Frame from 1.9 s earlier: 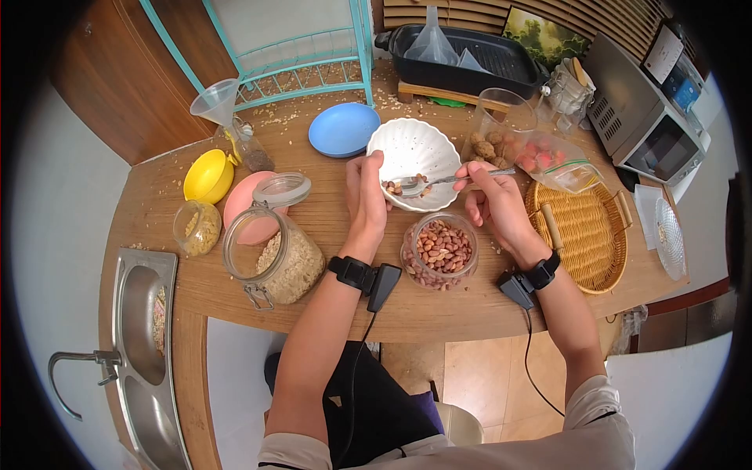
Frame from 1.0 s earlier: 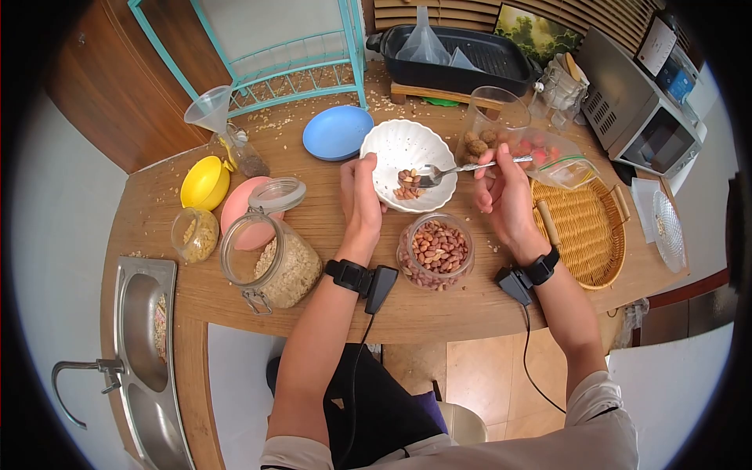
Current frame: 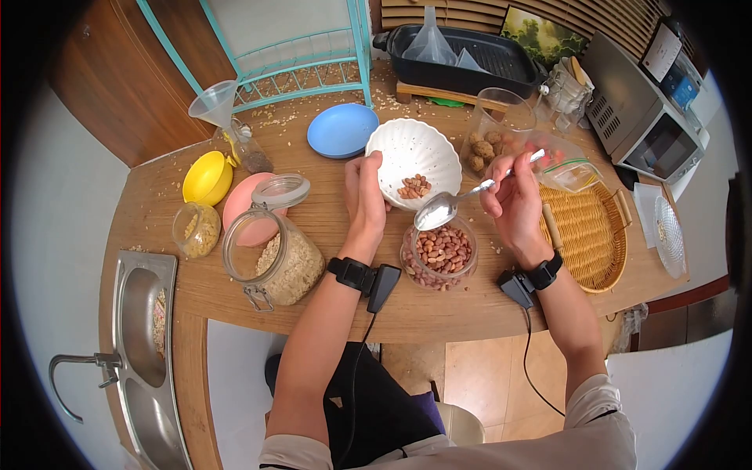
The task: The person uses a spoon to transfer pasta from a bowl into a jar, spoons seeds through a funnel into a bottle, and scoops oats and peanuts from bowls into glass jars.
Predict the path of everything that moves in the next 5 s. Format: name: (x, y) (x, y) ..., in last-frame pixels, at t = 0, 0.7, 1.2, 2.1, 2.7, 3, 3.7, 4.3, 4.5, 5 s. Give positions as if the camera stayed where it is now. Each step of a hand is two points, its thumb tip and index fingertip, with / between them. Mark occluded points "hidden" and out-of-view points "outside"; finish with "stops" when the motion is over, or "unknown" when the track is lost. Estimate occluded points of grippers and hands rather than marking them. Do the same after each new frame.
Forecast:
metal spoon: (476, 190) (466, 165) (463, 176) (457, 175) (472, 170) (477, 175) (479, 190) stops
right hand: (530, 153)/(501, 176) (495, 153)/(471, 163) (493, 155)/(470, 173) (488, 155)/(467, 170) (514, 148)/(489, 162) (522, 148)/(498, 163) (528, 151)/(504, 176) (527, 152)/(504, 179) unknown

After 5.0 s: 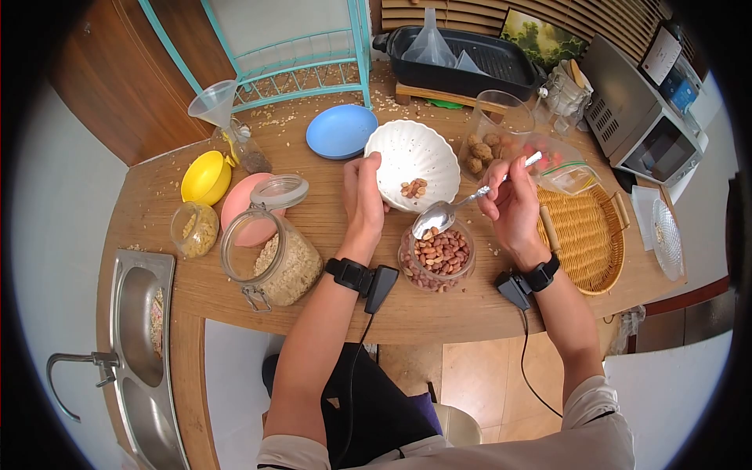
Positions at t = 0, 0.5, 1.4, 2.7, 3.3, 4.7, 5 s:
metal spoon: (476, 194) (475, 175) (464, 176) (470, 172) (478, 194) (469, 165) (467, 174)
right hand: (524, 156)/(499, 185) (525, 157)/(492, 172) (491, 157)/(471, 175) (508, 152)/(487, 166) (523, 151)/(503, 177) (496, 154)/(473, 162) (495, 155)/(476, 174)

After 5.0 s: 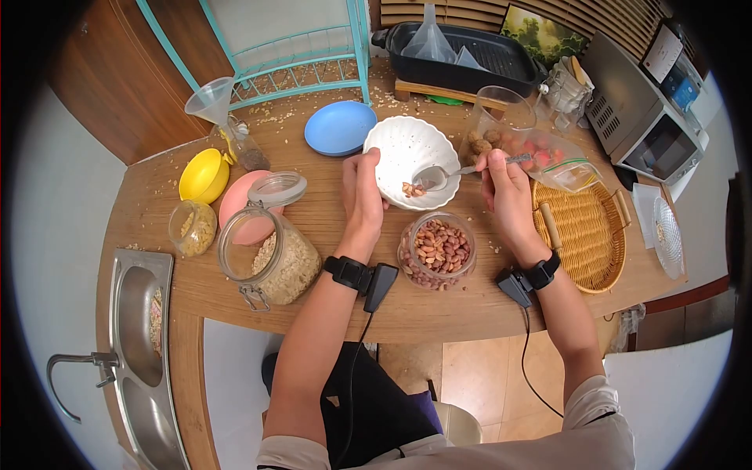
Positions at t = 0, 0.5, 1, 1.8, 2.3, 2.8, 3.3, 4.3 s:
metal spoon: (468, 170) (459, 175) (454, 179) (472, 173) (481, 193) (482, 189) (472, 159) (460, 174)
right hand: (496, 151)/(477, 171) (491, 153)/(472, 175) (492, 153)/(474, 175) (514, 148)/(495, 165) (528, 149)/(510, 177) (534, 150)/(509, 178) (505, 149)/(482, 158) (489, 154)/(470, 173)

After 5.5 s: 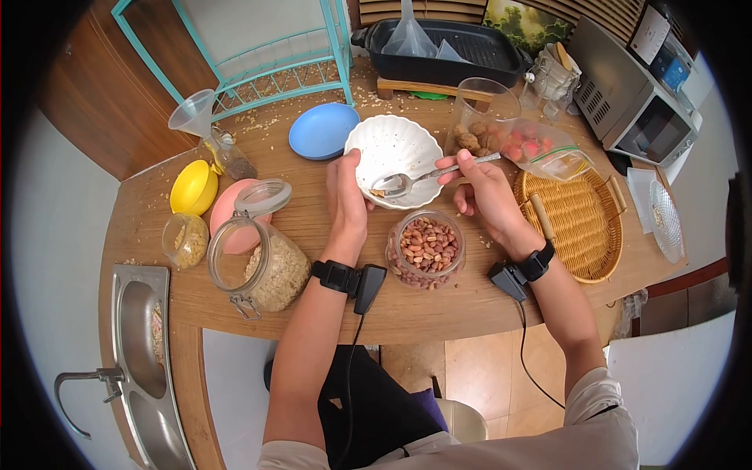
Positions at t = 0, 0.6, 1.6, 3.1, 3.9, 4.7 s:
metal spoon: (434, 174) (439, 170) (467, 188) (452, 164) (447, 171) (443, 175)
small portion of peanuts: (378, 192) (383, 186) (400, 187) (400, 187) (393, 198) (383, 196)
right hand: (465, 151)/(440, 169) (474, 146)/(445, 165) (518, 142)/(489, 170) (478, 143)/(458, 162) (472, 146)/(451, 169) (468, 149)/(448, 171)

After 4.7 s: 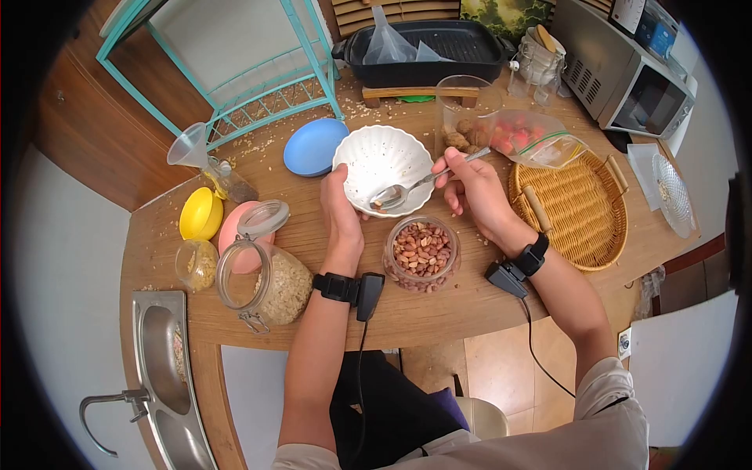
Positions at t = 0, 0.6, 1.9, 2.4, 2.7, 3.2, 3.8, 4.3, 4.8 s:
white fluted bowl: (383, 170) (384, 172) (382, 171) (379, 171) (376, 168) (368, 170) (385, 183) (372, 174) (373, 168)
metal spoon: (429, 179) (448, 168) (436, 160) (435, 161) (438, 153) (441, 161) (452, 175) (460, 166) (440, 162)
small portion of peanuts: (376, 206) (395, 195) (390, 191) (388, 190) (386, 182) (377, 187) (405, 229) hidden hidden
left hand: (338, 165)/(355, 169) (338, 166)/(356, 170) (340, 165)/(351, 174) (333, 169)/(349, 170) (325, 171)/(340, 166) (311, 189)/(318, 165) (342, 218)/(322, 169) (325, 199)/(316, 169) (314, 177)/(328, 159)
right hand: (451, 150)/(434, 174) (492, 131)/(465, 157) (466, 140)/(439, 153) (460, 142)/(438, 151) (468, 141)/(441, 149) (482, 148)/(449, 156) (501, 137)/(468, 163) (510, 128)/(477, 151) (467, 143)/(438, 148)

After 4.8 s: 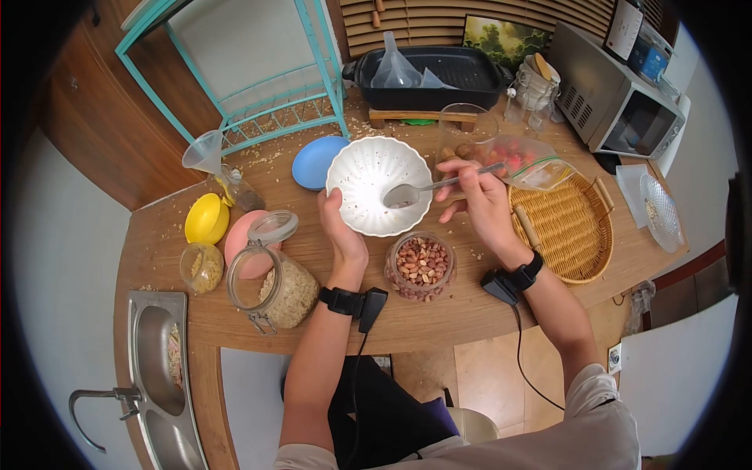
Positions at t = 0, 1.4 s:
metal spoon: (442, 183) (412, 194)
left hand: (326, 191)/(338, 175) (336, 199)/(347, 190)
right hand: (466, 167)/(440, 171) (427, 204)/(428, 186)

